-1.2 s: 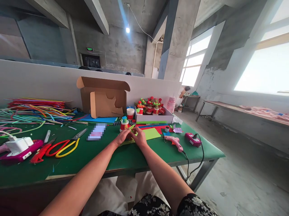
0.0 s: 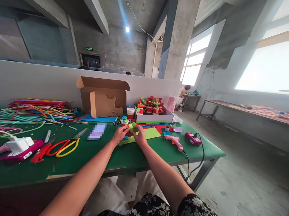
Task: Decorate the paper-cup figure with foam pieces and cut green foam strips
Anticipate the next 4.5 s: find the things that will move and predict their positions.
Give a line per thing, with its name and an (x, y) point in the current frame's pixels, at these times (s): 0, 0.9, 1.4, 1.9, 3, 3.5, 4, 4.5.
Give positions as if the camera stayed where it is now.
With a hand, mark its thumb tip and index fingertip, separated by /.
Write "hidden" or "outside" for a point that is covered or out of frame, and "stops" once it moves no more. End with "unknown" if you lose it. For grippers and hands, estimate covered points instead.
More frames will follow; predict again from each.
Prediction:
small light-green strip: (132, 126) (132, 128) (133, 128) (131, 128) (130, 134) (132, 131) (132, 141) (131, 130)
right hand: (132, 132)/(132, 129) (132, 129)/(133, 130) (136, 126)/(139, 129) (133, 127)/(135, 129) (132, 131)/(133, 133) (134, 128)/(133, 128) (128, 135)/(129, 136) (134, 128)/(136, 132)

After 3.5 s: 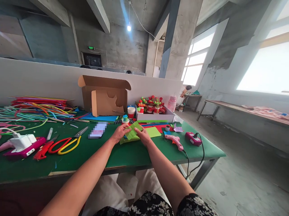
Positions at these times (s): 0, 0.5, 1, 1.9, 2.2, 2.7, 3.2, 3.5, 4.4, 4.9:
small light-green strip: (133, 130) (133, 139) (132, 129) (132, 131) (131, 130) (131, 131) (132, 132) (130, 136) (136, 131) (134, 128)
right hand: (134, 127)/(134, 127) (129, 134)/(130, 135) (135, 127)/(137, 131) (132, 129)/(133, 129) (133, 129)/(136, 129) (137, 125)/(135, 126) (132, 129)/(135, 132) (132, 130)/(135, 132) (133, 128)/(135, 131) (132, 128)/(134, 134)

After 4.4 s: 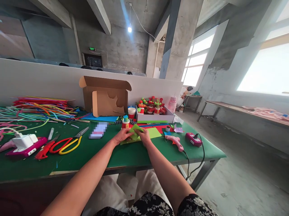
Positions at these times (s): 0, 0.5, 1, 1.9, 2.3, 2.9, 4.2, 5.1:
small light-green strip: (136, 131) (134, 129) stops
left hand: (135, 133)/(133, 133) (135, 131)/(131, 134) (133, 132)/(128, 135) (131, 127)/(130, 130) (132, 128)/(132, 126) (134, 129)/(132, 130) (135, 132)/(133, 132) (133, 130)/(133, 129)
right hand: (134, 129)/(135, 131) (132, 129)/(135, 134) (139, 123)/(141, 130) (133, 129)/(136, 132) (133, 128)/(135, 131) (134, 129)/(136, 130) (132, 130)/(134, 131) (131, 131)/(134, 133)

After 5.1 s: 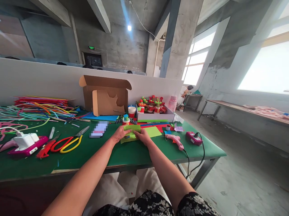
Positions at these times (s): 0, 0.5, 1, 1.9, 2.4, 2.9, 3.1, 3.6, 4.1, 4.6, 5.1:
small light-green strip: (132, 128) (136, 129) (136, 128) (157, 127) stops
left hand: (134, 129)/(134, 128) (135, 130)/(134, 133) (132, 127)/(128, 133) (126, 126)/(125, 124) (126, 128)/(125, 126) (126, 126)/(124, 125) (122, 123)/(124, 128) (119, 124)/(121, 128) (120, 125)/(123, 130) (130, 130)/(130, 133) (126, 122)/(125, 127)
right hand: (132, 130)/(135, 132) (133, 128)/(135, 132) (141, 122)/(142, 130) (134, 130)/(135, 134) (133, 132)/(134, 137) (134, 132)/(134, 136) (136, 129)/(135, 134) (140, 127)/(139, 132) (136, 130)/(135, 136) (130, 123)/(132, 129) (132, 121)/(132, 128)

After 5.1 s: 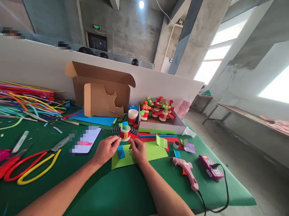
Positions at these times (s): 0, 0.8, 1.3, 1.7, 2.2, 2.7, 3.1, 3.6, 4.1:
folded blue strip: (121, 152) (124, 147) (126, 143) (126, 145) (125, 142) (126, 142) (126, 145) (124, 142) (125, 140)
left hand: (122, 139)/(120, 145) (123, 142)/(123, 146) (126, 138)/(126, 144) (127, 143)/(125, 147) (123, 143)/(118, 147) (124, 143)/(118, 148) (126, 141)/(125, 141) (123, 138)/(122, 135) (122, 137)/(118, 136)
right hand: (131, 138)/(129, 145) (129, 137)/(128, 142) (129, 137)/(131, 141) (129, 138)/(129, 143) (128, 137)/(127, 137) (126, 141)/(125, 142) (124, 142)/(128, 146) (127, 139)/(131, 145) (132, 137)/(136, 142)

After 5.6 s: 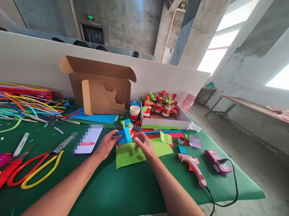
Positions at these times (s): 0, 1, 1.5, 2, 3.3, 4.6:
folded blue strip: (124, 137) (132, 139) (174, 133) (162, 139) (178, 137) (178, 137)
large light-green sheet: (144, 152) (144, 152) (144, 152) (144, 152) (144, 152) (138, 170)
left hand: (126, 136)/(123, 137) (128, 138)/(124, 143) (130, 143)/(126, 147) (130, 144)/(125, 147) (126, 139)/(124, 143) (100, 179)/(114, 180)
right hand: (134, 136)/(135, 137) (140, 134)/(143, 140) (176, 135)/(178, 133) (162, 144)/(161, 137) (150, 131)/(151, 126) (199, 169)/(204, 170)

